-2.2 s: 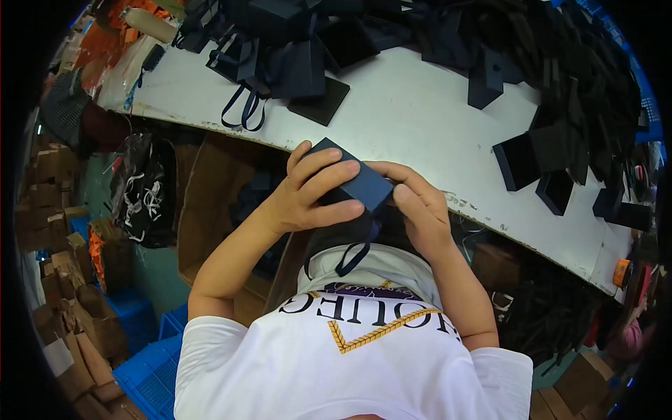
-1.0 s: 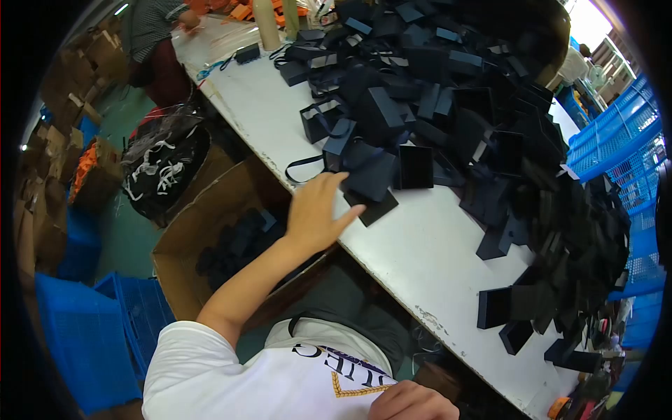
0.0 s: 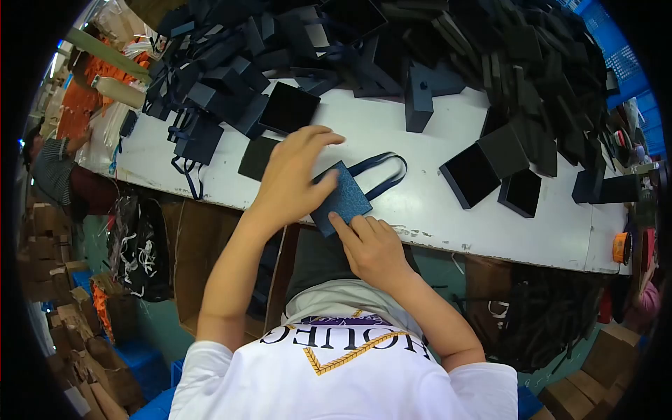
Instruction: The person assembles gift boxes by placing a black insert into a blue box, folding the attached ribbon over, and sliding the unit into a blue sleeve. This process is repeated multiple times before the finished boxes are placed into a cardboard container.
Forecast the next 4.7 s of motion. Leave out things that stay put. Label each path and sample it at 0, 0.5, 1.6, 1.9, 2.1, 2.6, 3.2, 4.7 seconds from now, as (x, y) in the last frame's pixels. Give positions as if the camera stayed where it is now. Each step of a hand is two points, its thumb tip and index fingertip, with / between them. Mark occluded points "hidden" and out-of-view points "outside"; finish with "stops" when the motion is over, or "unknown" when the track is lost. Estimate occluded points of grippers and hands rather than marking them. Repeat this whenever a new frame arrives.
blue box sleeve with ribbon handles: (339, 198) (343, 196) (319, 197) (321, 211) (326, 211) hidden hidden hidden
blue box tray with black insert: (469, 175) (469, 175) (355, 172) (363, 205) hidden hidden hidden hidden
blue box sleeve with ribbon handles: hidden hidden (208, 99) (208, 99) (208, 99) (204, 99) (336, 200) (338, 197)
blue box tray with black insert: (520, 193) (520, 193) (520, 193) (520, 193) (520, 193) (520, 193) (520, 193) (494, 206)
left hand: (331, 175)/(339, 141) (327, 221)/(313, 211) (315, 232)/(293, 225) (317, 243)/(302, 215) (342, 245)/(324, 215) (205, 225)/(166, 208) (307, 186)/(304, 173) (336, 229)/(324, 207)
right hand: (351, 243)/(335, 216) (352, 245)/(341, 218) (363, 197)/(360, 142) (369, 230)/(348, 176) (312, 244)/(326, 160) (204, 125)/(202, 93) (347, 219)/(362, 197) (476, 236)/(487, 217)

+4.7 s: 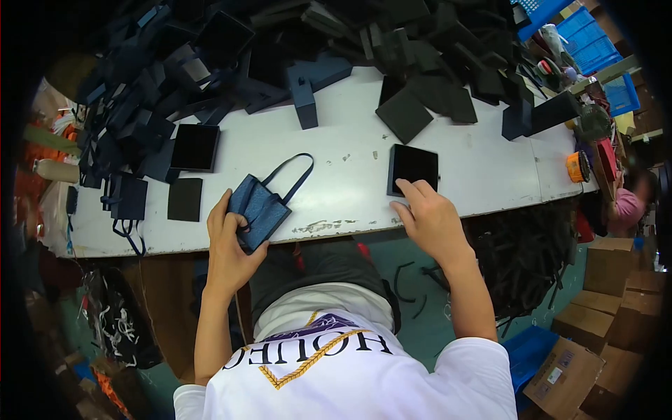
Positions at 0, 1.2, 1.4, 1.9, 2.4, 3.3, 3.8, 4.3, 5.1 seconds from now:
blue box sleeve with ribbon handles: (257, 213) (254, 219) (246, 221) (253, 235) (172, 285) hidden hidden hidden hidden
blue box tray with black insert: (413, 171) (282, 175) (265, 177) (283, 222) hidden hidden hidden hidden hidden
blue box sleeve with ribbon handles: (127, 196) (127, 196) (127, 196) (127, 196) (127, 196) (248, 226) (256, 224) (233, 236) (236, 246)
blue box tray with black insert: (195, 147) (195, 147) (195, 147) (195, 147) (189, 150) (299, 161) (299, 161) (255, 184) (249, 229)
left hand: (262, 243)/(242, 227) (260, 250)/(231, 243) (255, 252)/(225, 245) (260, 264)/(231, 241) (195, 294)/(144, 287) (229, 245)/(229, 203) (257, 262)/(228, 247) (233, 269)/(208, 262) (240, 275)/(212, 256)
right hand: (399, 207)/(403, 185) (296, 202)/(283, 141) (280, 203)/(261, 144) (294, 250)/(254, 185) (199, 178)/(188, 160) (242, 248)/(238, 206) (299, 230)/(284, 188) (281, 204)/(247, 154) (270, 253)/(226, 204)

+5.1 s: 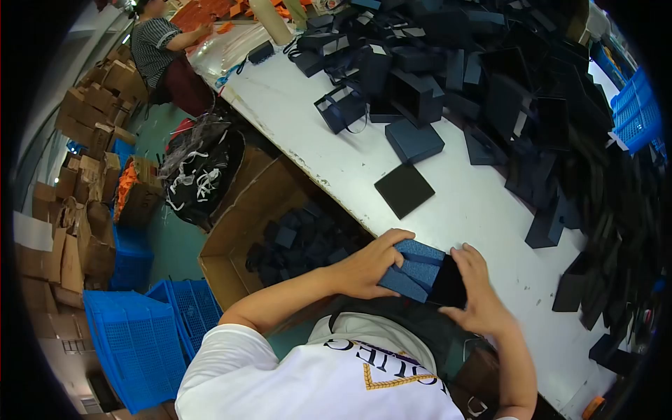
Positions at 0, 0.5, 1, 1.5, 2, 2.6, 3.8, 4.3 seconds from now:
blue box sleeve with ribbon handles: (413, 270) (287, 226) hidden hidden hidden hidden hidden hidden
blue box sleeve with ribbon handles: (341, 108) (341, 108) (350, 105) (415, 211) (471, 265) (459, 255) (523, 280) (458, 270)
blue box tray with black insert: (546, 220) (546, 220) (546, 220) (546, 220) (546, 220) (546, 220) (527, 326) (499, 271)
left hand: (396, 294)/(399, 266) (305, 256)/(266, 202) (338, 99)/(332, 98) (398, 226)/(392, 225) (445, 230)/(445, 231) (442, 269)/(453, 251) (503, 307)/(509, 286) (435, 297)/(441, 276)
right hand: (442, 310)/(457, 250) (412, 264)/(455, 211) (423, 299)/(452, 261) (394, 289)/(465, 241) (456, 287)/(477, 269) (551, 232)/(582, 231) (518, 338)/(558, 332) (494, 302)/(540, 264)

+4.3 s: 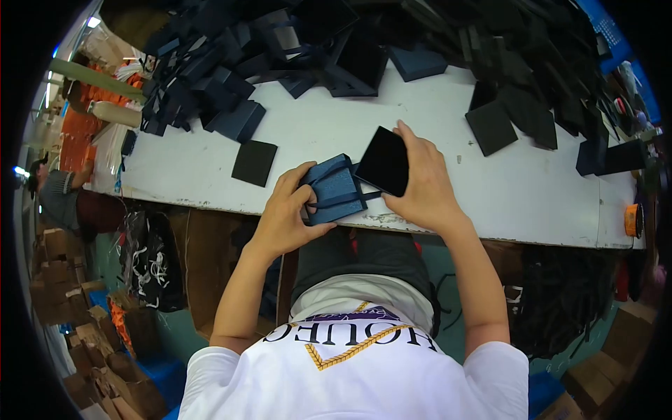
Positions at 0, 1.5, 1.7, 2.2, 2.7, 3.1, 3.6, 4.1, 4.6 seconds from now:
blue box tray with black insert: (240, 120) (241, 120) (298, 112) (362, 152) (416, 156) (416, 155) (416, 155) (416, 155) (360, 143)
blue box sleeve with ribbon handles: hidden hidden hidden (271, 40) (269, 42) (269, 86) (309, 189) (307, 181) (310, 183)
left hand: (329, 228)/(311, 207) (209, 236)/(179, 225) (247, 199)/(217, 170) (346, 172)/(332, 171) (276, 68)/(258, 13) (267, 123)/(259, 39) (326, 158)/(314, 144) (308, 222)/(290, 213) (310, 221)/(284, 217)
right hand: (393, 192)/(402, 122) (239, 137)/(245, 93) (302, 101)/(307, 116) (400, 139)/(394, 140) (434, 144)/(447, 121) (398, 212)/(402, 179) (330, 236)/(317, 209) (337, 236)/(327, 207) (366, 179)/(374, 106)

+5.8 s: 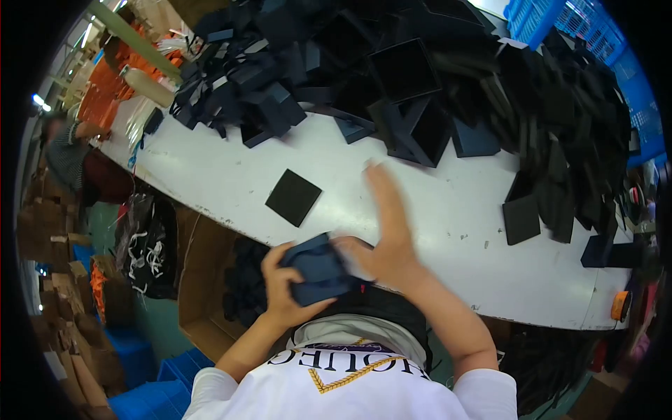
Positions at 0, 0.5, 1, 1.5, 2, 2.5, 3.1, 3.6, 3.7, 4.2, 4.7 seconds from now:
blue box tray with black insert: (520, 189) (475, 162) (487, 216) (490, 219) (490, 219) (486, 221) (432, 206) (417, 236) (417, 232) (409, 257) hidden
blue box sleeve with ribbon handles: hidden (198, 112) (206, 105) (372, 254) (403, 253) (391, 251) (373, 242) (369, 245) (368, 242) (365, 254) (360, 253)
left hand: (329, 295)/(300, 274) (252, 160)/(228, 135) (212, 105)/(191, 103) (359, 280)/(369, 264) (384, 285)/(396, 241) (372, 275)/(381, 229) (370, 269)/(352, 218) (361, 270)/(351, 212) (360, 268)/(355, 214) (354, 279)/(361, 220) (373, 281)/(364, 228)
right hand: (341, 234)/(368, 174) (463, 192)/(465, 181) (476, 246)/(483, 230) (376, 293)/(388, 264) (401, 289)/(397, 268) (513, 226)/(489, 195) (429, 236)/(460, 186) (427, 261)/(435, 210) (427, 259)/(434, 208) (423, 278)/(412, 232) (361, 267)/(381, 200)

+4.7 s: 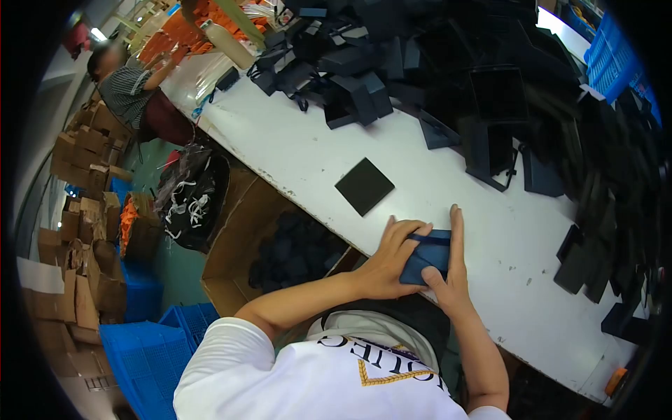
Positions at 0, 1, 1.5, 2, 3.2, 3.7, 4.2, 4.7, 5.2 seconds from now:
blue box tray with black insert: hidden (500, 279) (501, 282) (501, 282) (492, 265) (467, 231) (451, 263) hidden hidden
blue box sleeve with ribbon handles: hidden (277, 81) (396, 216) (459, 253) (424, 244) (409, 237) (407, 244) (401, 256) hidden
left hand: (420, 288)/(430, 235) (288, 91)/(290, 78) (362, 227)/(378, 217) (452, 261)/(454, 256) (406, 275)/(396, 252) (394, 267)/(381, 246) (389, 270)/(382, 247) (401, 287)/(392, 260) (303, 188)/(291, 161)
right hand: (423, 271)/(453, 212) (521, 268)/(529, 250) (376, 307)/(365, 291) (430, 309)/(437, 294) (482, 296)/(529, 256) (471, 263)/(493, 213) (456, 294)/(465, 239) (388, 280)/(424, 211) (356, 238)/(353, 218)

